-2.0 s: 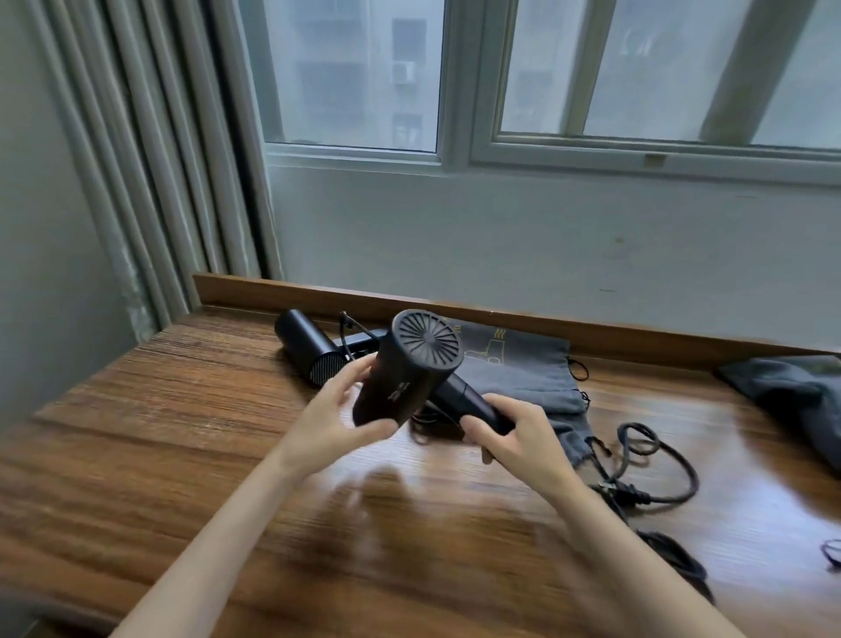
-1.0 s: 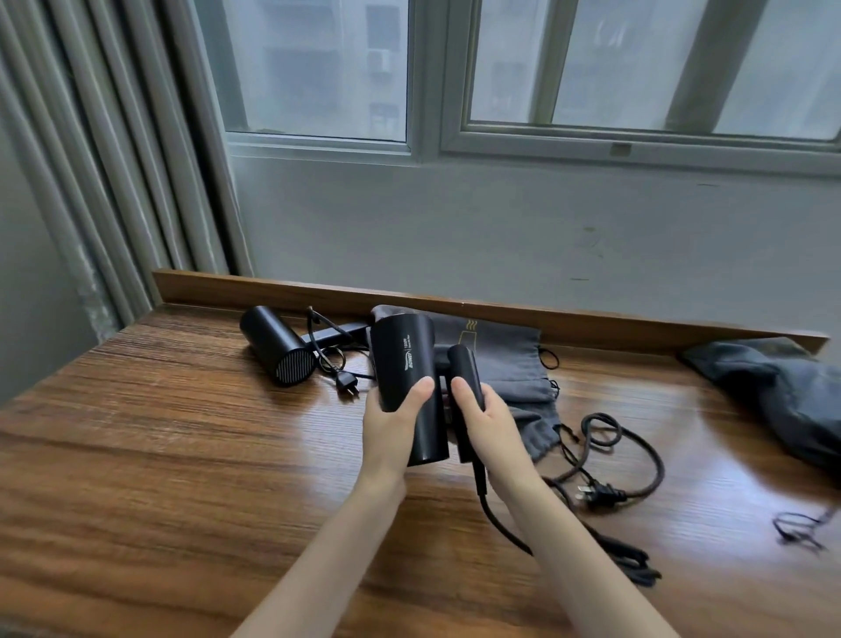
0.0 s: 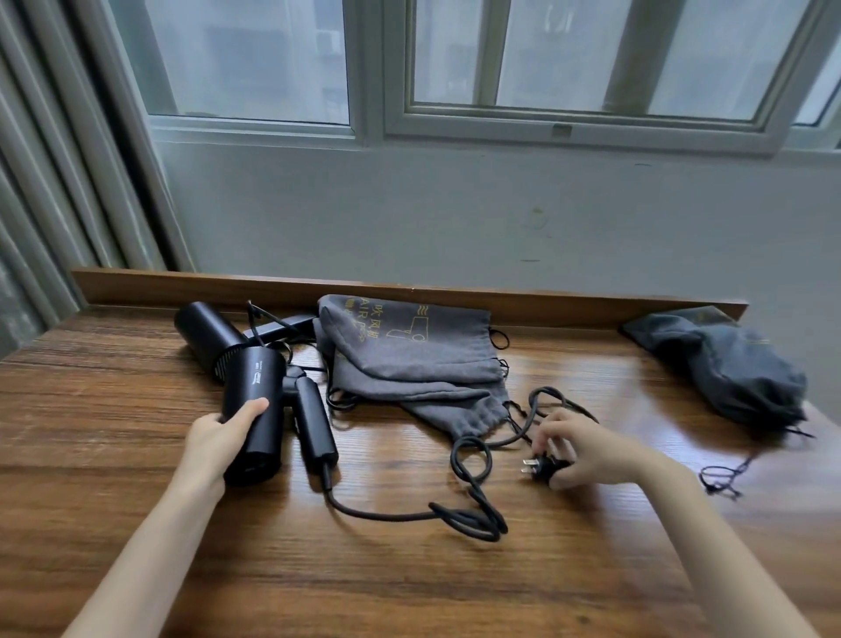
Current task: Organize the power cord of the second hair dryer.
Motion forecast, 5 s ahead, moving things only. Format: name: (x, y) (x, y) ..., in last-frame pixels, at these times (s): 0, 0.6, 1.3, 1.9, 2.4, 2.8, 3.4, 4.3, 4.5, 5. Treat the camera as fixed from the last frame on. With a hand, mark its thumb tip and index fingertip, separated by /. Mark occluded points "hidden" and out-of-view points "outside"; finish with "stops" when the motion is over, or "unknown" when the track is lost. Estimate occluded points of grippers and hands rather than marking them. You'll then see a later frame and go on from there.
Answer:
black power cord with plug: (484, 476) (479, 471) (466, 450) (389, 497) (372, 502) (376, 500) (388, 496) (382, 478) (368, 473) (369, 472)
left hand: (265, 400)/(254, 415) (472, 383)/(483, 366) (510, 379)/(511, 348) (401, 370)/(416, 354) (427, 384)/(429, 362) (443, 400)/(457, 396) (429, 384)/(437, 359) (441, 396)/(445, 391) (441, 388)/(443, 403) (405, 375)/(417, 376)
right hand: (546, 490)/(535, 459) (513, 460)/(508, 444) (589, 403)/(574, 404) (431, 388)/(426, 372) (446, 389)/(431, 387) (458, 377)/(455, 360) (489, 362)/(488, 353) (517, 353)/(489, 334) (519, 356)/(490, 333) (560, 361)/(541, 345)

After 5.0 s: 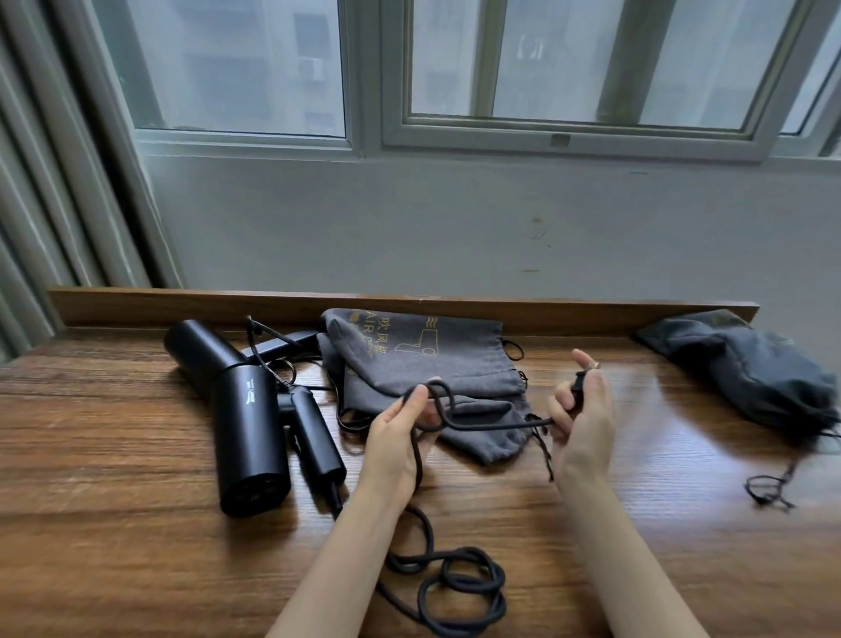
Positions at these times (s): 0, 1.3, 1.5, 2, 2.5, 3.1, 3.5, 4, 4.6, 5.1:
black power cord with plug: (427, 506) (450, 533) (441, 505) (434, 502) (492, 469) (481, 447) (479, 457) (485, 488) (482, 449) (497, 473)
left hand: (427, 391)/(443, 391) (478, 420)/(462, 437) (429, 380)/(445, 403) (425, 400)/(441, 382) (462, 452)/(475, 441) (428, 404)/(434, 373) (428, 402)/(440, 395) (438, 438)/(484, 413) (403, 390)/(410, 388) (494, 411)/(491, 395)
right hand: (595, 369)/(572, 353) (497, 417)/(466, 379) (469, 431)/(469, 434) (535, 401)/(514, 378) (606, 370)/(588, 363) (503, 397)/(489, 399) (508, 398)/(497, 409) (477, 412)/(476, 435) (515, 387)/(512, 418) (509, 386)/(504, 411)

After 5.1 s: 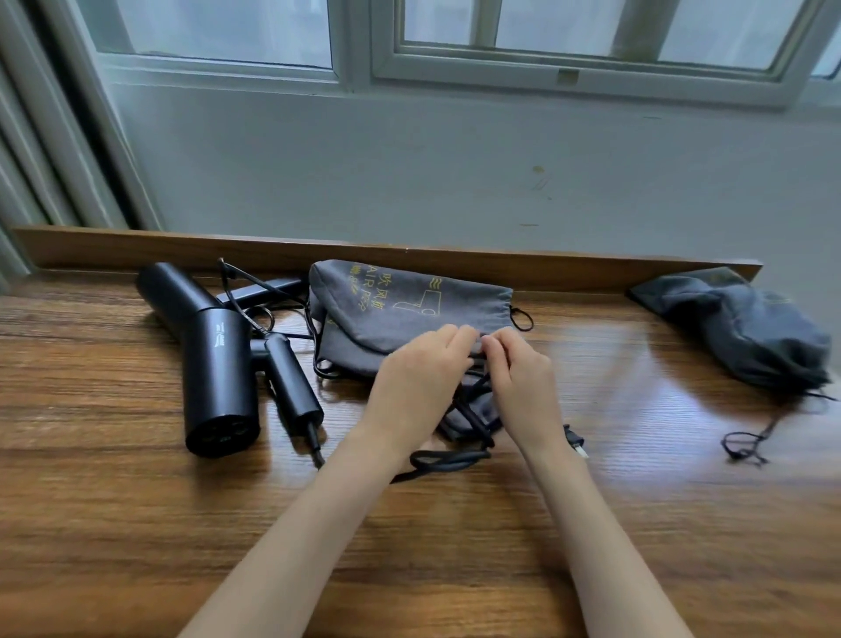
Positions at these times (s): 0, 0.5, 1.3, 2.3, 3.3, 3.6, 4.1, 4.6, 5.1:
black power cord with plug: (469, 421) (450, 397) (456, 429) (462, 415) (437, 405) (451, 424) (465, 379) (449, 348) (462, 384)
left hand: (469, 359)/(467, 343) (361, 306)/(371, 303) (453, 378)/(460, 364) (429, 328)/(429, 329) (444, 264)/(434, 241) (416, 322)/(428, 310) (353, 374)/(369, 360) (334, 360)/(348, 333) (380, 361)/(398, 409)
right hand: (488, 335)/(481, 360) (477, 333)/(462, 355) (466, 345)/(464, 360) (483, 349)/(463, 356) (382, 388)/(375, 394) (452, 315)/(443, 330) (618, 284)/(596, 282) (556, 323)/(560, 324) (509, 320)/(479, 310)

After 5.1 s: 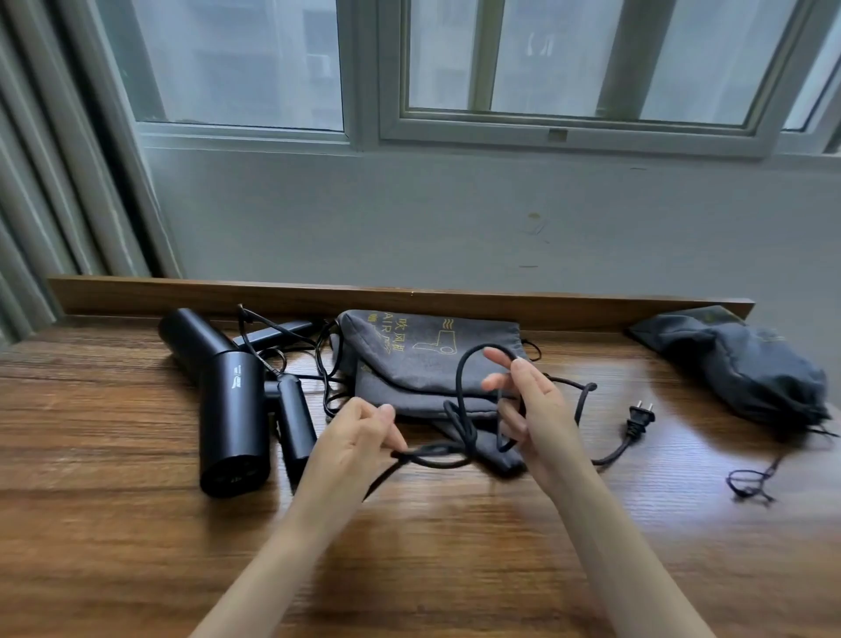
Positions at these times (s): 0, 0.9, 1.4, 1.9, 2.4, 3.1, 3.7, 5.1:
black power cord with plug: (467, 424) (469, 430) (438, 418) (455, 436) (464, 449) (452, 444) (456, 434) (420, 436)
left hand: (390, 402)/(406, 449) (451, 403)/(489, 432) (434, 392)/(422, 382) (426, 424)/(430, 415) (447, 419)/(449, 398) (421, 410)/(431, 418) (392, 366)/(408, 381) (302, 389)/(308, 334)
right hand: (510, 361)/(482, 352) (500, 378)/(475, 353) (478, 401)/(458, 389) (477, 397)/(471, 395) (460, 421)/(436, 425) (466, 420)/(458, 432) (490, 396)/(480, 409) (483, 397)/(479, 421)

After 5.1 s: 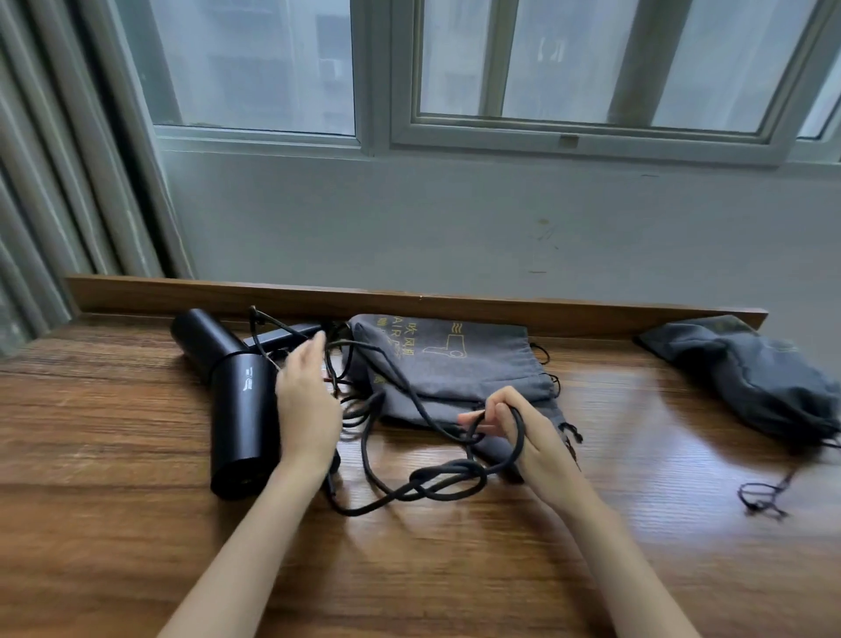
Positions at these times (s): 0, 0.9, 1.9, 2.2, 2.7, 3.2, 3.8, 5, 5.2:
black power cord with plug: (427, 441) (466, 448) (461, 443) (457, 465) (466, 437) (455, 430) (469, 429) (447, 458) (446, 456)
left hand: (311, 391)/(318, 337) (492, 398)/(486, 404) (484, 351)/(494, 343) (452, 412)/(456, 417) (400, 410)/(421, 418) (395, 404)/(408, 399) (453, 404)/(450, 370) (383, 376)/(402, 360) (407, 384)/(417, 375)
right hand: (492, 403)/(487, 426) (476, 427)/(466, 425) (480, 391)/(452, 369) (525, 373)/(484, 368) (538, 397)/(518, 404) (446, 430)/(449, 453) (477, 409)/(474, 410) (468, 439)/(457, 422) (447, 444)/(445, 416)

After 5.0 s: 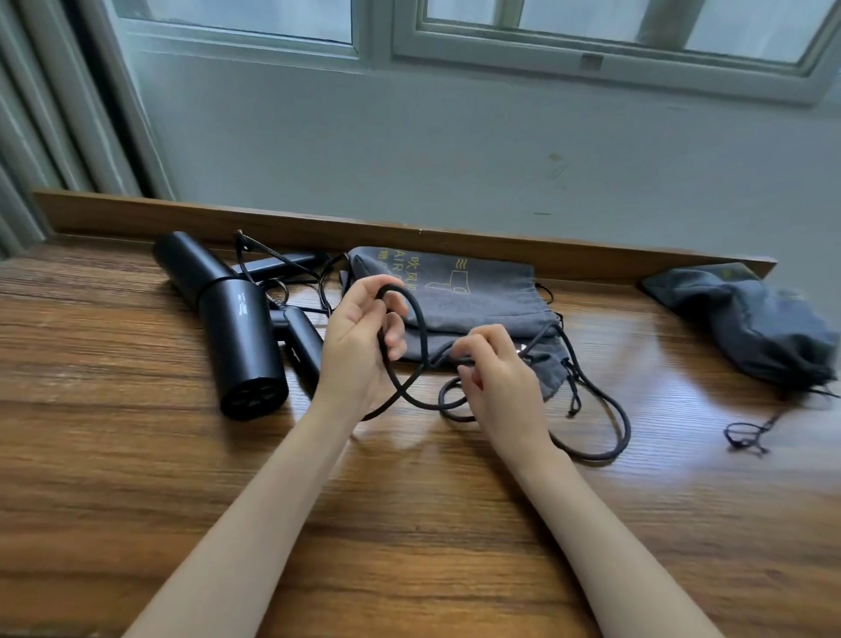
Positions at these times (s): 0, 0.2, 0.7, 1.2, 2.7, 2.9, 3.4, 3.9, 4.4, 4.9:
black power cord with plug: (444, 388) (443, 386) (470, 376) (495, 371) (435, 379) (434, 388) (444, 394) (409, 350) (483, 363) (432, 342)
left hand: (381, 304)/(401, 286) (406, 312)/(418, 301) (451, 355)/(459, 321) (436, 368)/(479, 353) (422, 311)/(429, 339) (427, 312)/(429, 340) (459, 340)/(455, 346) (262, 268)/(274, 266) (495, 364)/(489, 361) (317, 217)/(343, 208)
right hand: (466, 372)/(455, 354) (443, 376)/(443, 349) (458, 353)/(456, 343) (561, 286)/(545, 297) (456, 327)/(457, 347) (458, 325)/(441, 364) (459, 323)/(443, 360) (488, 322)/(490, 361) (489, 319)/(490, 355) (495, 325)/(497, 365)

